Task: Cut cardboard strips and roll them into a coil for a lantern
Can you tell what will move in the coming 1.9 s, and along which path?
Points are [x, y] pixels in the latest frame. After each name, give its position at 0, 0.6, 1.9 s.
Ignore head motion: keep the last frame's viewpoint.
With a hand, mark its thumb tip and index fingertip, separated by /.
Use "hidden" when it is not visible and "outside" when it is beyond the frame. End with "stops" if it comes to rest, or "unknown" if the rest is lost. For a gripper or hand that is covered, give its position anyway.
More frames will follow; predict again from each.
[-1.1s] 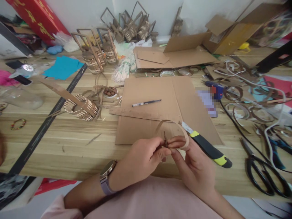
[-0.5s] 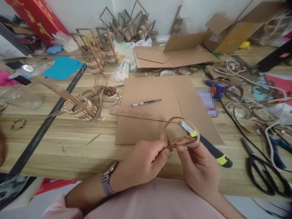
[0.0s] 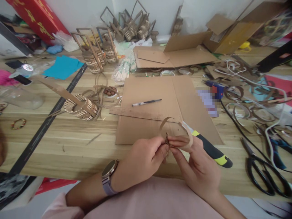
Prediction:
corrugated cardboard strip: [179, 123] [192, 124] [180, 126]
left hand: [167, 145]/[164, 157] [168, 150]/[166, 163] [171, 146]/[172, 154]
right hand: [172, 147]/[169, 146] [179, 147]/[175, 147] [179, 151]/[174, 152]

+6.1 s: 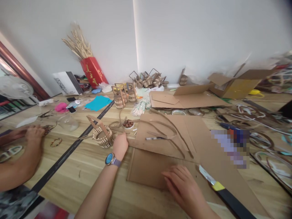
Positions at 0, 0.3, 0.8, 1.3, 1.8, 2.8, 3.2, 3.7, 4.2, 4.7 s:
corrugated cardboard strip: [168, 127] [168, 127] [168, 127] [164, 127] [174, 140] [149, 163] [135, 172] [173, 165] [143, 134] [139, 176]
thin flat brown paper strip: [121, 125] [138, 127] [151, 130] [145, 140] stops
left hand: [129, 138]/[127, 136] [140, 138]/[144, 137] [150, 147]/[155, 145] [164, 143]/[163, 144] [177, 173]/[174, 176] [143, 162]/[145, 152] [168, 172]/[171, 171] [160, 167]/[160, 171] [144, 130]/[148, 134] [137, 177]/[136, 174]
right hand: [168, 176]/[162, 176] [170, 175]/[163, 174] [182, 161]/[181, 158] [180, 163]/[176, 161] [195, 164]/[190, 166] [173, 167]/[169, 166] [180, 169]/[176, 169] [219, 162]/[219, 165] [165, 177]/[161, 161] [188, 180]/[178, 176]

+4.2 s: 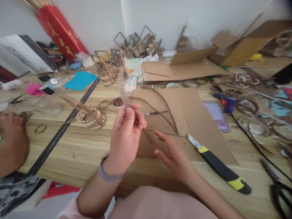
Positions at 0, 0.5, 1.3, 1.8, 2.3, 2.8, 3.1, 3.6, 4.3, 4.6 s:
corrugated cardboard strip: [132, 113] [131, 156] [129, 139] [120, 152] [118, 147] [117, 146] [117, 146] [118, 145] stops
left hand: [133, 107]/[139, 111] [127, 159]/[126, 155] [172, 146]/[172, 146] [171, 147]/[172, 152] [172, 148]/[173, 155] [173, 151]/[170, 156] [173, 151]/[172, 157] [173, 153]/[173, 159] [173, 152]/[175, 161] [171, 154]/[174, 163]
right hand: [158, 148]/[155, 135] [180, 150]/[171, 147] [177, 151]/[174, 149] [177, 148]/[175, 150] [177, 150]/[173, 151] [178, 152]/[172, 151] [177, 154]/[174, 152] [177, 154]/[174, 154] [177, 155]/[175, 155] [177, 158]/[177, 160]

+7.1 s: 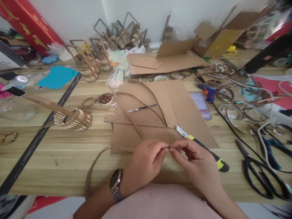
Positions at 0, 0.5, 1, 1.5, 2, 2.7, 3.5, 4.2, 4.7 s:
corrugated cardboard strip: [101, 151] [167, 149] [164, 148] [169, 153] [167, 157] [164, 152] [162, 152] [165, 157] [164, 156]
left hand: [166, 148]/[170, 152] [165, 146]/[170, 153] [162, 148]/[168, 154] [170, 152]/[169, 161] [168, 154]/[162, 162] [165, 153]/[162, 155] [161, 152]/[158, 155] [167, 157]/[161, 162] [163, 156]/[161, 160]
right hand: [172, 147]/[171, 152] [173, 151]/[165, 150] [173, 155]/[162, 150] [169, 154]/[165, 150] [169, 155]/[164, 156] [169, 153]/[162, 151] [165, 152]/[160, 153] [167, 156]/[163, 157] [166, 156]/[161, 158]

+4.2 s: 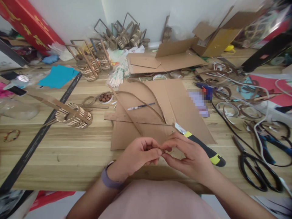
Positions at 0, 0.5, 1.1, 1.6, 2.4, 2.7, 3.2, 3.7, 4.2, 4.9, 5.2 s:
corrugated cardboard strip: [163, 151] [162, 150] [162, 151] [162, 152] [161, 153] [159, 152] [162, 153] [162, 155] [162, 154] [158, 153] [162, 161]
left hand: [165, 151]/[159, 156] [162, 151]/[159, 155] [162, 151]/[158, 155] [165, 153]/[159, 157] [166, 153]/[161, 158] [163, 155]/[158, 160] [165, 154]/[163, 158] [165, 158]/[159, 164] [167, 155]/[163, 161] [163, 157]/[159, 166] [166, 163]/[161, 167]
right hand: [165, 150]/[162, 151] [164, 150]/[160, 152] [163, 151]/[160, 153] [162, 152]/[158, 150] [162, 153]/[160, 153] [163, 153]/[162, 156] [164, 154]/[159, 151] [164, 159]/[161, 158] [163, 155]/[158, 152] [165, 157]/[162, 162] [162, 160]/[156, 155]

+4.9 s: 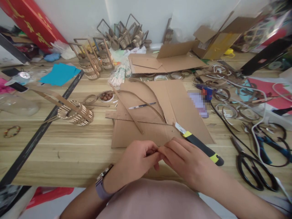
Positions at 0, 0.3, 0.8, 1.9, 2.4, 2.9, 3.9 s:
corrugated cardboard strip: [158, 151] [163, 158] [158, 152] [154, 144] [163, 148] [157, 147] [157, 149]
left hand: [163, 155]/[160, 163] [167, 159]/[161, 164] [164, 157]/[157, 161] [158, 148]/[156, 152] [165, 147]/[161, 156] [161, 149]/[156, 160] [160, 151]/[156, 161]
right hand: [165, 154]/[162, 159] [163, 157]/[157, 152] [162, 155]/[158, 157] [162, 145]/[157, 150] [162, 145]/[159, 148] [167, 147]/[161, 154] [165, 149]/[163, 157]

